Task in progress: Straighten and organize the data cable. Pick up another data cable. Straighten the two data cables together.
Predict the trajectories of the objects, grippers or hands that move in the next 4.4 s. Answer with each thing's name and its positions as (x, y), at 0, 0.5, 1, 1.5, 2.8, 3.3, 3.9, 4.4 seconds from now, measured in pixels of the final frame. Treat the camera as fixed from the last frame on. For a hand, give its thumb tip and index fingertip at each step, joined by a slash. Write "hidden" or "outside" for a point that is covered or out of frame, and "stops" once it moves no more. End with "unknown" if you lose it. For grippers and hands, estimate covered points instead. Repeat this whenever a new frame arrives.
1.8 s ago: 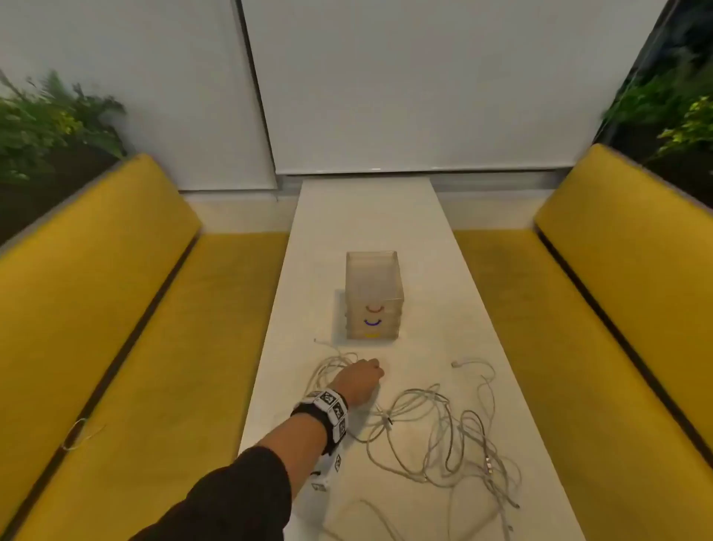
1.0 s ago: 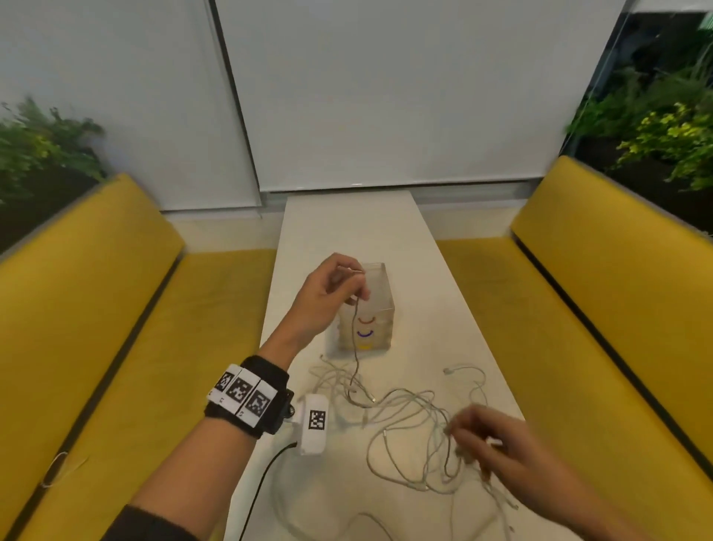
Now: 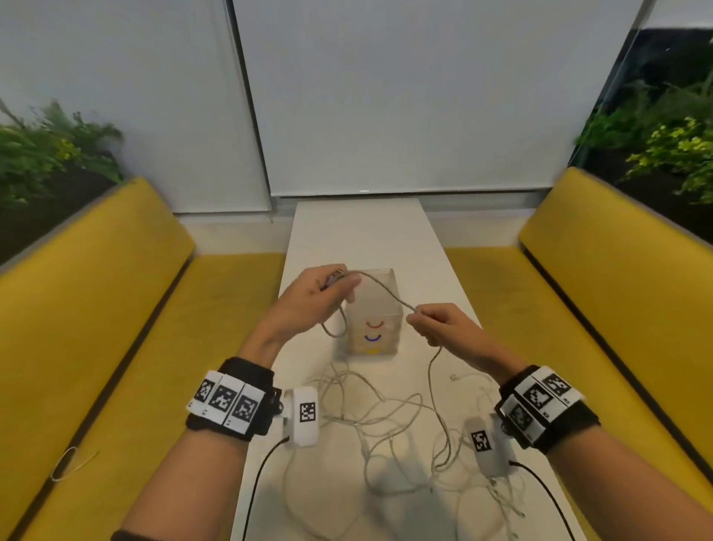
grey data cable: (412, 310) (365, 290) (330, 329) (309, 382) (347, 350) (326, 278) (387, 334) (353, 269)
light grey data cable: (323, 491) (323, 491) (323, 491) (341, 410) (350, 374) (342, 291) (411, 391) (371, 301)
left hand: (359, 275)/(349, 298) (267, 207)/(268, 226) (309, 254)/(308, 277) (339, 318)/(346, 325) (346, 245)/(353, 269) (199, 163)/(228, 193) (389, 338)/(389, 323) (311, 212)/(290, 236)
right hand: (409, 317)/(429, 333) (444, 341)/(481, 361) (433, 400)/(436, 403) (379, 397)/(370, 386) (354, 334)/(360, 339) (383, 345)/(397, 363) (386, 326)/(377, 330) (409, 360)/(438, 370)

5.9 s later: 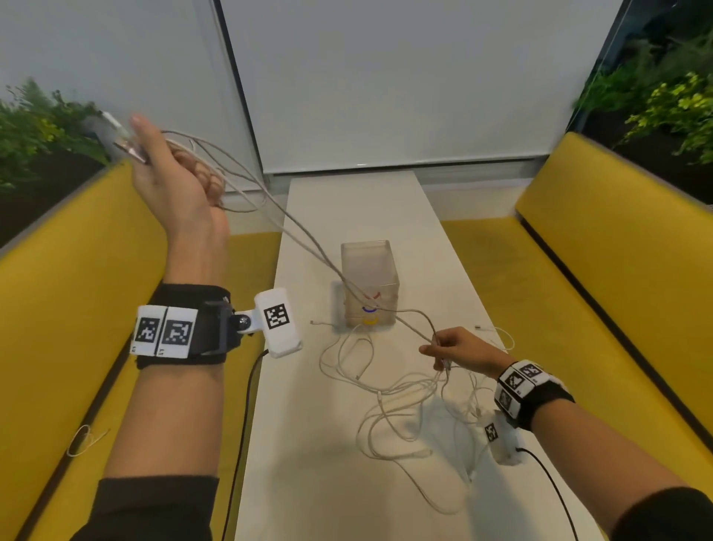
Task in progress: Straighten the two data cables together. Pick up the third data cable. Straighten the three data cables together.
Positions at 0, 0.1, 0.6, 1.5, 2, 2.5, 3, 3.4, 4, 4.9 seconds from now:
grey data cable: (306, 234) (311, 238) (386, 240) (351, 406) (349, 410) (384, 385) (383, 378) (351, 376) (368, 381) (370, 368)
light grey data cable: (329, 262) (344, 254) (387, 321) (337, 428) (338, 443) (350, 418) (365, 388) hidden hidden hidden
white data cable: (351, 363) (351, 363) (351, 363) (357, 361) (383, 345) (397, 357) (397, 294) (442, 270) (429, 323) (404, 355)
left hand: (150, 121)/(181, 165) (151, 123)/(182, 165) (330, 181)/(313, 218) (336, 290)/(346, 303) (335, 295)/(324, 307) (367, 264)/(378, 275) (309, 224)/(326, 248) (335, 206)/(334, 228) (389, 273)/(393, 285) (379, 243)/(366, 252)
right hand: (419, 347)/(439, 359) (420, 334)/(430, 357) (436, 397)/(416, 391) (360, 369)/(357, 364) (374, 319)/(377, 326) (368, 271)/(363, 285) (371, 297)/(399, 307) (420, 291)/(431, 300) (389, 291)/(398, 289) (417, 231)/(384, 239)

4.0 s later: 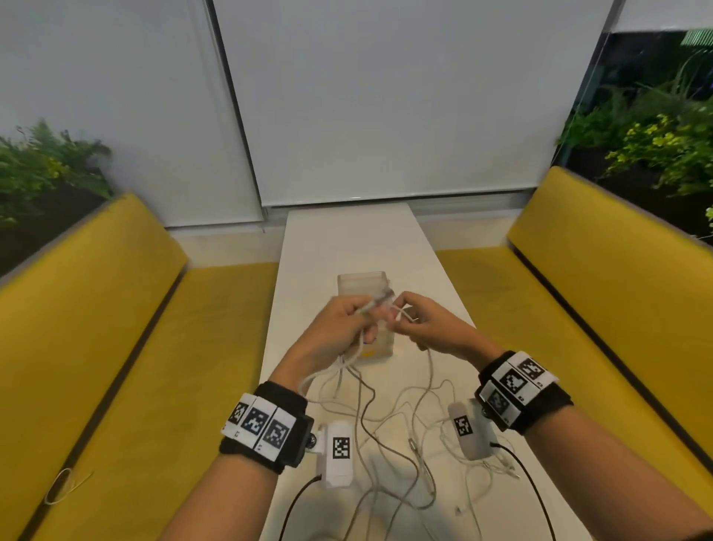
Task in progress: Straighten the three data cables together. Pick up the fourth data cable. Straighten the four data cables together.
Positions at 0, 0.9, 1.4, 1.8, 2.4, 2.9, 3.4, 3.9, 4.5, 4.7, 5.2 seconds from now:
grey data cable: (365, 418) (368, 405) (356, 322) (324, 366) (330, 422) (309, 453) (310, 460) (356, 424) (382, 398) (341, 391) (360, 417)
white data cable: (426, 357) (401, 393) (372, 333) (362, 327) hidden hidden hidden hidden hidden hidden hidden
thin white data cable: hidden hidden (340, 400) (340, 400) (340, 400) (340, 400) (328, 390) (341, 318) (392, 291) (385, 291) (412, 327)
left hand: (386, 306)/(390, 318) (375, 278)/(362, 287) (232, 199)/(247, 226) (215, 182)/(233, 210) (317, 297)/(304, 310) (284, 341)/(272, 362) (294, 348)/(285, 370) (341, 299)/(338, 314) (335, 244)/(345, 284) (242, 209)/(258, 245) (401, 306)/(385, 318)
right hand: (386, 323)/(394, 321) (411, 266)/(380, 272) (380, 362)/(412, 361) (368, 391)/(388, 406) (367, 382)/(366, 391) (323, 385)/(332, 395) (350, 399)/(353, 400) (356, 326)/(360, 335) (397, 320)/(425, 326) (431, 331)/(459, 337) (393, 306)/(387, 309)

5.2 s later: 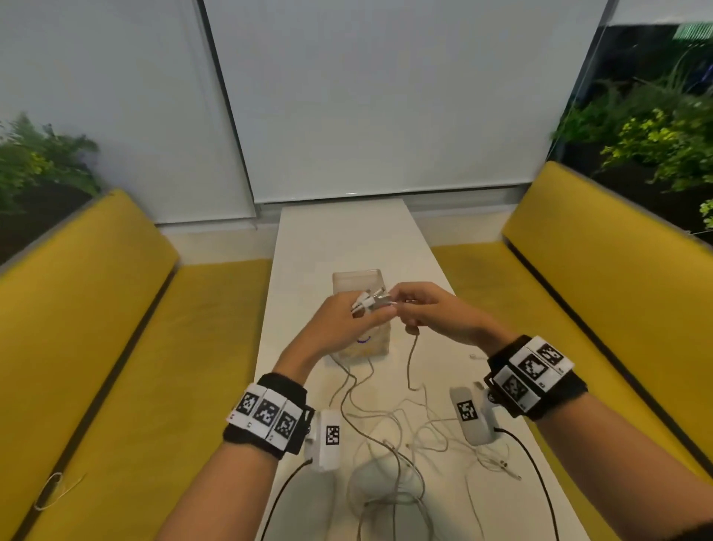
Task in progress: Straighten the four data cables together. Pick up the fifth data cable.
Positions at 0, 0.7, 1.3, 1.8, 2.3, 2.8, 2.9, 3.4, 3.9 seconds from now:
grey data cable: (356, 424) (351, 416) (364, 427) (365, 427) (350, 433) (370, 435) (372, 436) (371, 433) (364, 436)
thin white data cable: (412, 346) (396, 331) (410, 333) (403, 340) (398, 376) hidden hidden hidden hidden
thin white data cable: (497, 381) (497, 381) (497, 381) (497, 381) (497, 381) (497, 381) (497, 381) (477, 393) (458, 419)
left hand: (398, 309)/(381, 320) (301, 228)/(293, 248) (401, 315)/(388, 321) (373, 278)/(367, 301) (368, 312)/(357, 329) (366, 290)/(341, 308) (368, 297)/(345, 316) (362, 312)/(346, 331) (358, 312)/(344, 338)
right hand: (389, 309)/(384, 312) (410, 312)/(417, 333) (407, 313)/(401, 270) (395, 316)/(387, 303) (431, 345)/(413, 343) (495, 401)/(493, 401) (476, 405)/(482, 402) (481, 366)/(481, 363) (472, 393)/(480, 402)

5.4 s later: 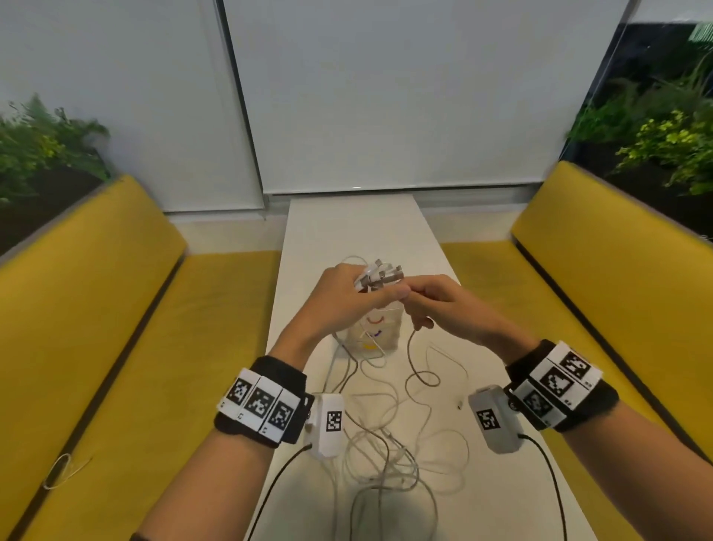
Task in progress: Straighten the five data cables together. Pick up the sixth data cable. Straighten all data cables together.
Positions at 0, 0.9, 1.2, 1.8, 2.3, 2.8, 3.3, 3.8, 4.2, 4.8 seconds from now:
grey data cable: (362, 418) (364, 368) (371, 370) (396, 367) (399, 361) (354, 397) (359, 398) (370, 395) (352, 405) (349, 395)
thin white data cable: (414, 351) (425, 362) (393, 316) hidden hidden hidden hidden hidden hidden hidden
left hand: (405, 286)/(381, 299) (336, 221)/(318, 233) (343, 197)/(332, 243) (373, 220)/(401, 233) (336, 211)/(348, 205) (329, 244)/(340, 261) (345, 262)/(344, 279) (313, 238)/(309, 271) (241, 195)/(251, 238) (332, 268)/(323, 296)
right hand: (398, 289)/(386, 307) (436, 327)/(444, 353) (413, 321)/(405, 290) (360, 302)/(357, 302) (384, 341)/(368, 325) (441, 405)/(440, 406) (442, 317)/(439, 300) (473, 260)/(466, 251) (487, 365)/(488, 374) (450, 370)/(443, 359)

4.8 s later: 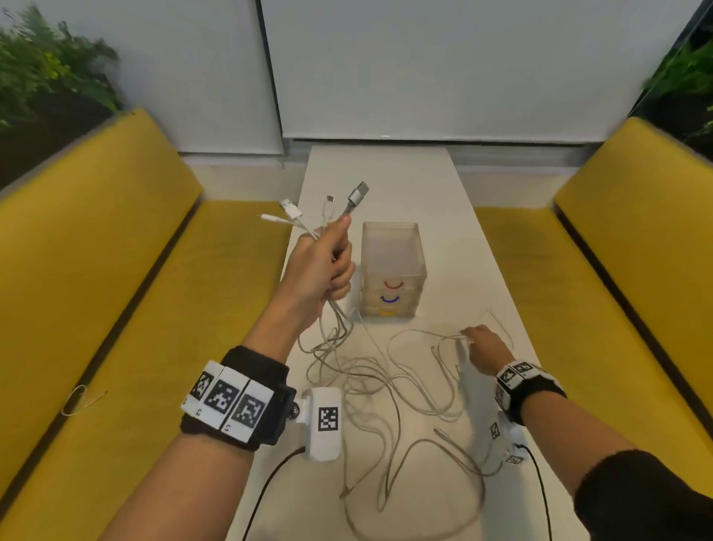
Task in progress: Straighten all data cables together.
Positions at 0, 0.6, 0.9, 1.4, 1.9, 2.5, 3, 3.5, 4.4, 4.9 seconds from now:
grey data cable: (356, 374) (367, 376) (371, 385) (385, 387) (330, 361) (366, 385) (396, 352) (392, 316) (442, 344) (423, 306)
thin white data cable: (418, 346) (420, 343) (442, 341) (471, 335) (419, 292) (437, 357) hidden hidden hidden hidden
left hand: (348, 220)/(334, 254) (375, 256)/(381, 280) (390, 268)/(381, 298) (432, 289)/(436, 300) (198, 84)/(248, 126) (360, 145)/(376, 177) (369, 146)/(351, 208) (301, 118)/(300, 188) (417, 293)/(412, 307) (387, 156)/(408, 217)
right hand: (472, 347)/(465, 334) (459, 338)/(461, 341) (438, 315)/(430, 301) (427, 286)/(440, 236) (465, 326)/(501, 344) (413, 334)/(419, 242) (381, 311)/(413, 337) (374, 319)/(379, 338) (415, 292)/(421, 316) (391, 304)/(425, 340)

